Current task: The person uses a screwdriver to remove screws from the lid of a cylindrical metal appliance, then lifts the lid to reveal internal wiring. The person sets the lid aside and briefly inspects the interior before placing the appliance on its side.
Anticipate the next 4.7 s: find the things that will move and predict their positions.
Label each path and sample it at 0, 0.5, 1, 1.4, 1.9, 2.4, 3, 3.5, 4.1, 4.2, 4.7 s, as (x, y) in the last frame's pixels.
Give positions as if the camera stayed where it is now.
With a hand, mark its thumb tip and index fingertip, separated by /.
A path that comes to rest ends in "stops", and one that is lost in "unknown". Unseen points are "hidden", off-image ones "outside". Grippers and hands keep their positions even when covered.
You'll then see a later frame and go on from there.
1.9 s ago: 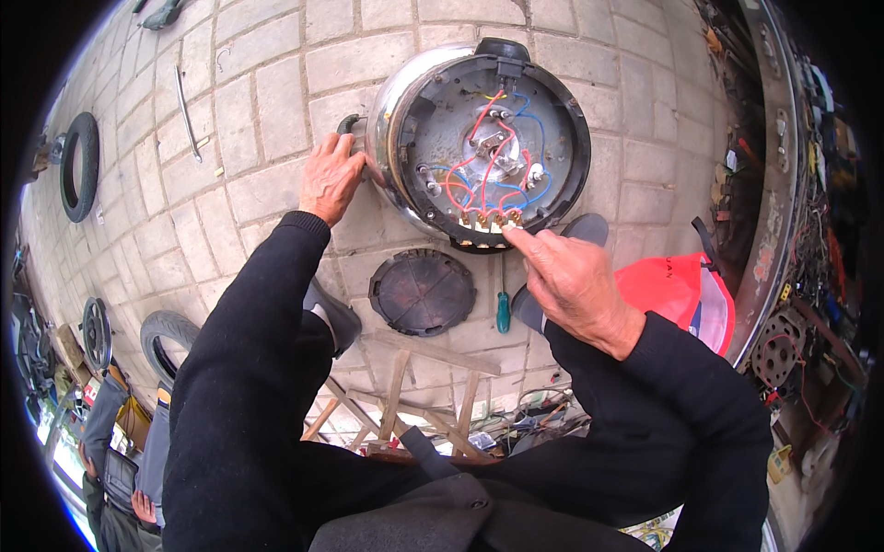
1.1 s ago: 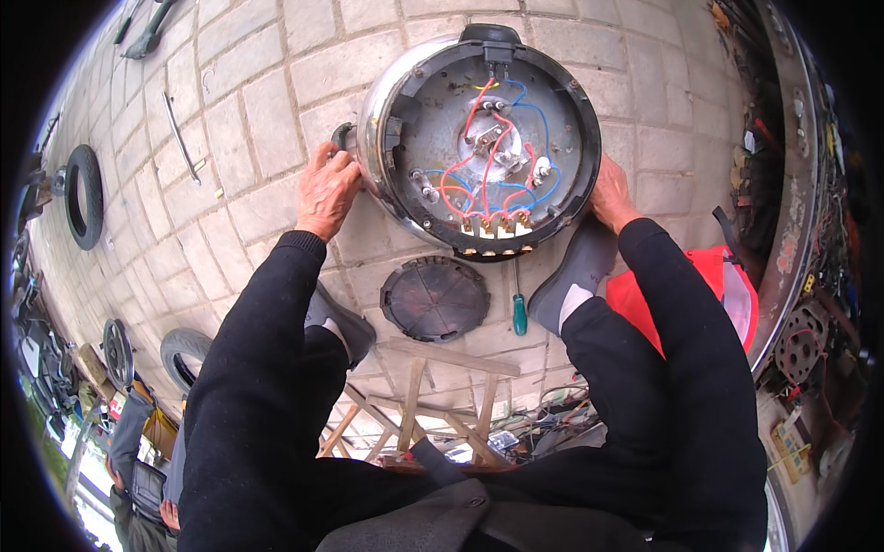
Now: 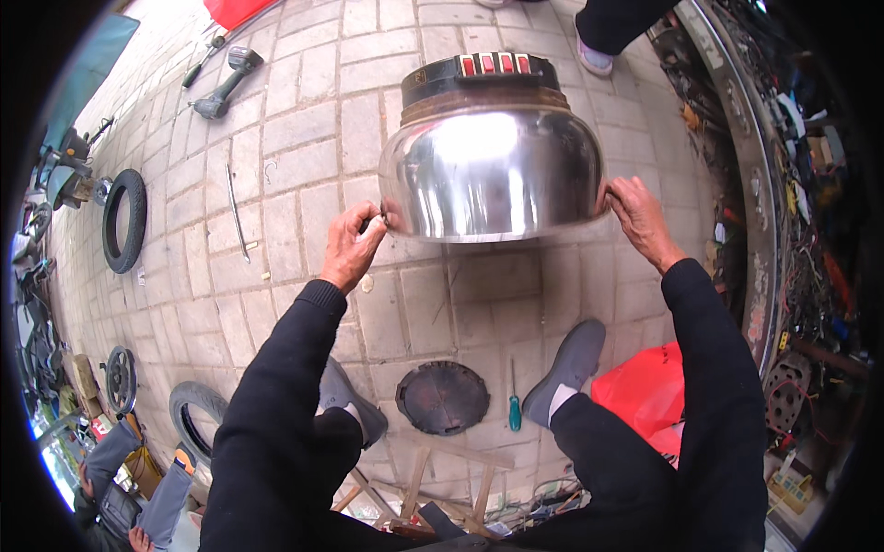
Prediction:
stainless steel electric cooking pot: (492, 155) (551, 174) (588, 255) (585, 251) (566, 264) (559, 272) (559, 272) (561, 272) (579, 272) stops
left hand: (383, 221)/(376, 225) (466, 244)/(477, 275) (572, 362)/(571, 371) (575, 360)/(570, 363) (582, 377)/(574, 381) (583, 381)/(574, 385) (583, 384)/(575, 386) stops
right hand: (609, 197)/(609, 193) (658, 100)/(649, 95) (659, 154)/(651, 146) (649, 140)/(636, 138) (528, 176)/(508, 187) (528, 198)/(519, 206) (527, 199)/(525, 203) (526, 201)/(522, 204) (533, 184)/(530, 183) (526, 183)/(526, 182) (530, 191)/(533, 191)

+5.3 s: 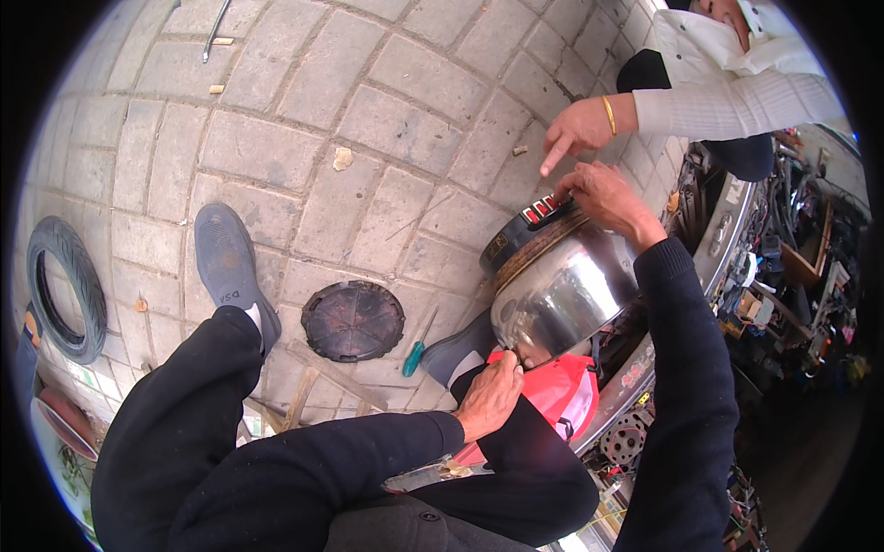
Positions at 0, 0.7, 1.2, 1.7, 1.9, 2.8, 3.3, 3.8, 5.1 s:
stainless steel electric cooking pot: (564, 276) (574, 280) (561, 281) (557, 288) (578, 286) (480, 196) (459, 191) (449, 204) (446, 214)
left hand: (521, 372)/(513, 370) (506, 359)/(496, 358) (479, 322)/(483, 334) (448, 329)/(452, 338) (442, 304)/(449, 301) (350, 92)/(345, 116) (342, 97)/(338, 117) (336, 97)/(331, 102) (314, 126)/(326, 116)
right hand: (579, 192)/(563, 200) (644, 239)/(646, 249) (619, 282)/(615, 282) (621, 293)/(613, 305) (623, 307)/(612, 308) (522, 230)/(526, 212) (507, 221)/(515, 203) (505, 217)/(512, 205) (502, 222)/(508, 218)

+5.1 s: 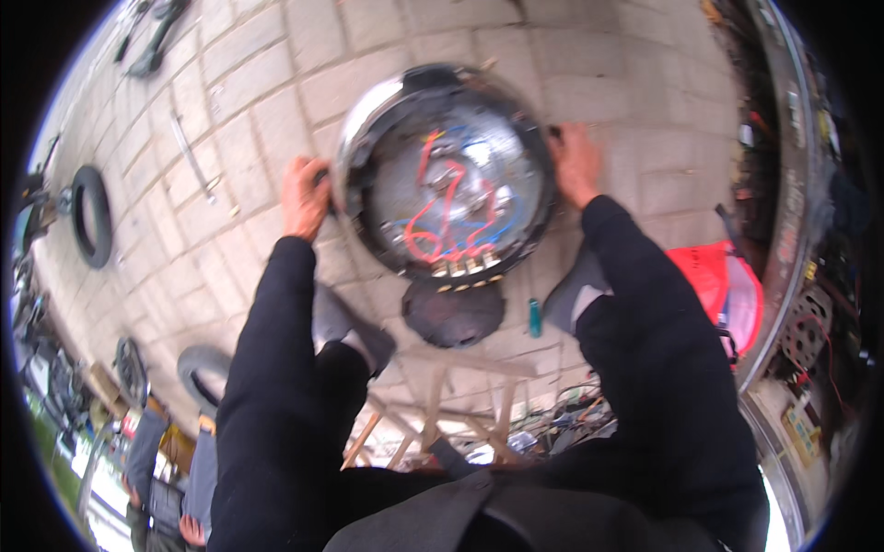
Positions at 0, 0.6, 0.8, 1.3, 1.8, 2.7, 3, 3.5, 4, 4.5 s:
wooden folding stool: (445, 411) (445, 411) (445, 411) (445, 411) (445, 411) (445, 411) (445, 411) (445, 411) (445, 420) (429, 451)
left hand: (321, 180)/(323, 167) (282, 178)/(272, 168) (227, 158)/(227, 165) (149, 238)/(195, 241) (211, 160)/(247, 134) (242, 136)/(266, 113) (201, 214)/(226, 180) (174, 383)/(193, 318) (180, 525)/(166, 405) (156, 419)/(196, 353)
right hand: (546, 140)/(552, 132) (563, 185)/(579, 156) (558, 209)/(571, 179) (535, 388)/(548, 324) (652, 516)/(674, 476) outside (689, 545)/(701, 528) (582, 409)/(581, 401) (560, 437)/(554, 418) (533, 487)/(509, 471)

